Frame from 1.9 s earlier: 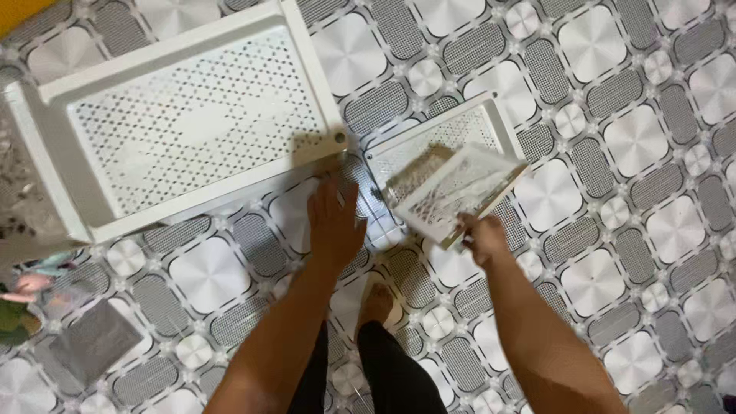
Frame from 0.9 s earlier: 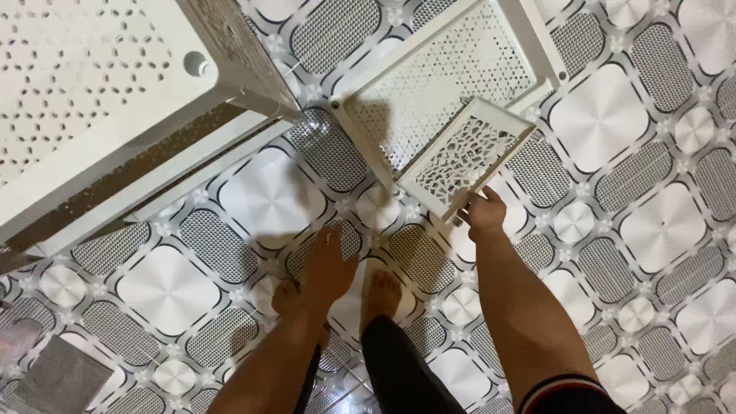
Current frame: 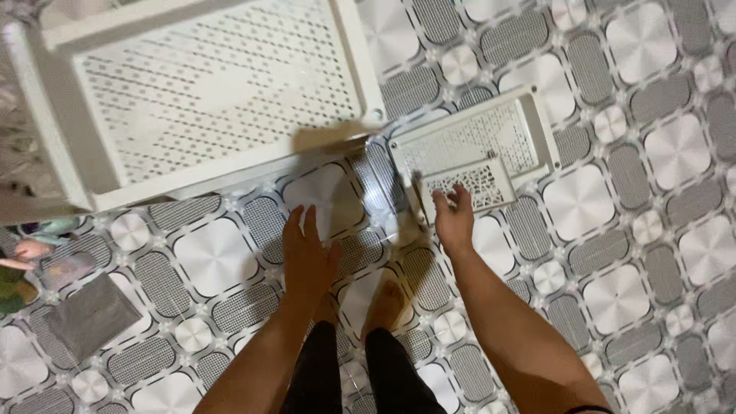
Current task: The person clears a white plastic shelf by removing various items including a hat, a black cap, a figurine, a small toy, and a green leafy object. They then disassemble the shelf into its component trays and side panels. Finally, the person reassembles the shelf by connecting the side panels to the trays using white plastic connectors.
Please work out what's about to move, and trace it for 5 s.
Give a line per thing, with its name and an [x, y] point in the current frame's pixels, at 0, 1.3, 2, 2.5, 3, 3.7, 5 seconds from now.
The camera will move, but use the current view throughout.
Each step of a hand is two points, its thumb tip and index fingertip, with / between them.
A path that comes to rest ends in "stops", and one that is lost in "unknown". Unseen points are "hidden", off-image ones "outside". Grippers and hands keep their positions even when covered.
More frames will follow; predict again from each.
white lattice side panel: [28, 144] [61, 121] [66, 111] [93, 110] [69, 160] [48, 166] outside
left hand: [337, 241]/[311, 207] [163, 212]/[134, 189] [175, 218]/[157, 195] [150, 211]/[141, 187] [49, 119]/[40, 118] [51, 140]/[46, 140] outside
right hand: [437, 194]/[457, 185] [111, 235]/[117, 213] [107, 227]/[120, 223] [171, 151]/[173, 128] [153, 154]/[129, 85] [168, 132]/[148, 99] [133, 116]/[143, 118]

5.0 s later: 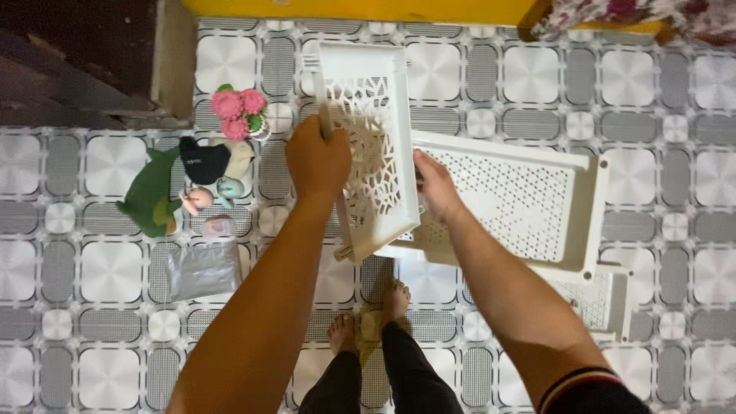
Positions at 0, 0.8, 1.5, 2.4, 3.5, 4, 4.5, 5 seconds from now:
white lattice side panel: [368, 149] [577, 275] [572, 385] [583, 374] stops
white perforated plastic tray: [500, 207] [500, 207] [500, 207] [500, 207] [521, 181] [512, 168] [516, 189] [503, 205]
white plastic tiered shelf frame: hidden hidden [458, 227] [458, 227] [467, 235] [441, 213] [432, 211] [417, 203]
left hand: [339, 131]/[331, 136] [620, 396]/[581, 315] [550, 402]/[536, 363] [541, 385]/[513, 340] [456, 239]/[427, 212] [550, 258]/[561, 245] [567, 270]/[574, 252] [557, 284]/[567, 261]
right hand: [420, 155]/[409, 153] [556, 350]/[559, 331] [565, 397]/[559, 397] [564, 401]/[550, 394] [565, 276]/[588, 267] [550, 255]/[560, 249] [545, 243]/[549, 241] [534, 250]/[541, 247]

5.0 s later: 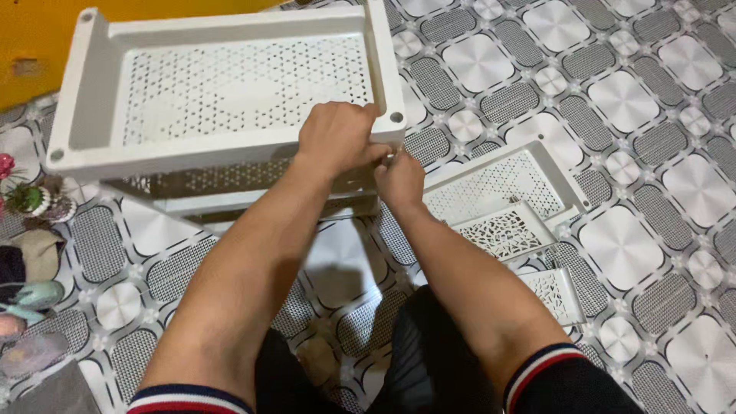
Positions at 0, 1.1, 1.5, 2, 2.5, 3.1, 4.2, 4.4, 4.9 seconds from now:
white perforated plastic tray: [236, 90] [250, 63] [257, 55] [257, 40] [259, 58] [272, 50] [270, 54] [281, 57] [309, 48]
white plastic tiered shelf frame: [236, 193] [322, 186] [288, 184] [337, 176] [327, 181] [319, 176] [288, 155] [292, 156] [327, 150]
left hand: [383, 156]/[369, 122] [302, 159]/[288, 135] [366, 125]/[344, 96] [372, 84]/[339, 61] [346, 105]/[321, 76] [216, 162]/[244, 153] [207, 99]/[215, 108] [210, 128]/[213, 129] [206, 162]/[158, 150]
right hand: [382, 166]/[389, 162] [365, 135]/[369, 109] [360, 134]/[361, 114] [363, 135]/[365, 125] [363, 135]/[364, 118] [381, 109]/[388, 98] [358, 163]/[388, 110] [383, 150]/[397, 121] [430, 101]/[469, 75]

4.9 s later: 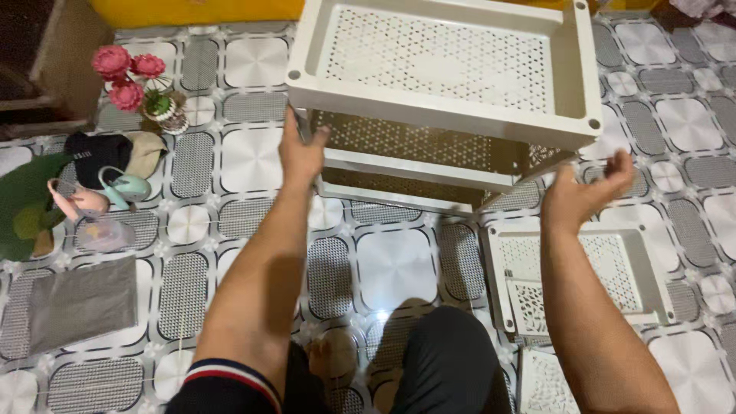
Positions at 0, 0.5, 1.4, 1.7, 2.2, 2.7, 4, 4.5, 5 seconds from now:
white perforated plastic tray: [443, 63] [453, 64] [445, 63] [454, 65] [489, 88] [485, 79] [497, 71] [578, 59] [508, 61]
white plastic tiered shelf frame: [420, 161] [446, 162] [423, 174] [467, 164] [404, 198] [399, 205] [409, 195] [436, 162] [434, 193]
left hand: [323, 129]/[288, 103] [325, 162]/[313, 144] [343, 162]/[312, 128] [359, 177]/[328, 142] [363, 138]/[325, 111] [370, 143]/[352, 108] [371, 136]/[356, 117] [379, 139]/[362, 118] [410, 193]/[387, 179]
right hand: [560, 154]/[616, 145] [330, 142]/[303, 106] [336, 144]/[315, 110] [359, 165]/[335, 134] [481, 220]/[443, 200] [363, 153]/[337, 81] [400, 105]/[395, 68] [437, 75]/[439, 37] [434, 122]/[414, 86]

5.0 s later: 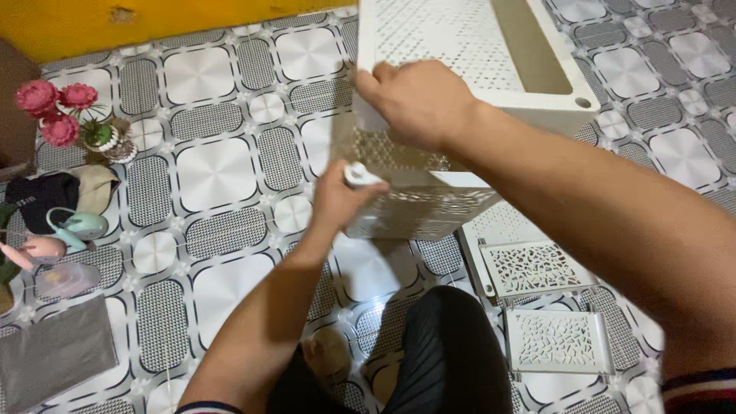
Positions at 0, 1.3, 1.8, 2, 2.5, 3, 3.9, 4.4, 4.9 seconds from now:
white perforated plastic tray: [460, 40] [463, 79] [438, 91] [425, 87] [404, 105] [382, 99] [420, 116] [408, 116] [371, 70]
white plastic tiered shelf frame: [408, 184] [393, 178] [376, 188] [371, 191] [343, 214] [362, 211] [341, 214] [354, 212] [367, 193]
left hand: [385, 188]/[359, 178] [258, 74]/[235, 80] [280, 88]/[266, 71] [262, 95]/[253, 87] [278, 157]/[271, 145] [292, 176]/[279, 157] [291, 193]/[279, 164] [308, 201]/[269, 162] [321, 167]/[289, 142]
right hand: [398, 112]/[372, 78] [566, 175]/[550, 141] [522, 143]/[505, 115] [372, 131]/[377, 91] [283, 156]/[257, 121] [293, 165]/[258, 111] [294, 71]/[311, 64] [269, 43]/[275, 22] [332, 36]/[343, 20]

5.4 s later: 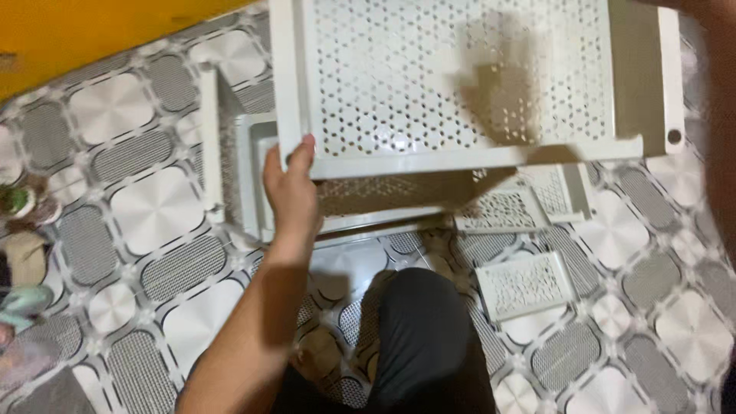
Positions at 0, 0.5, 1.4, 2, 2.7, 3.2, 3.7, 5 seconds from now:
white perforated plastic tray: [471, 69] [638, 109] [653, 262] [686, 247] [611, 268] stops
white plastic tiered shelf frame: [351, 198] [351, 198] [363, 190] [370, 161] [356, 158] [344, 147] [337, 161] [343, 150]
left hand: [305, 141]/[306, 134] [435, 87]/[408, 73] [399, 266]/[406, 227] [358, 213]/[357, 206] [333, 196]/[336, 200] [333, 214]/[341, 215] [342, 217]/[338, 203] [339, 210]/[339, 200]
right hand: [573, 58]/[577, 55] [728, 240]/[707, 229] [634, 328]/[606, 327] [644, 301]/[620, 299] [438, 182]/[469, 129] [407, 219]/[433, 188] [372, 226]/[372, 206] [333, 237]/[331, 229]

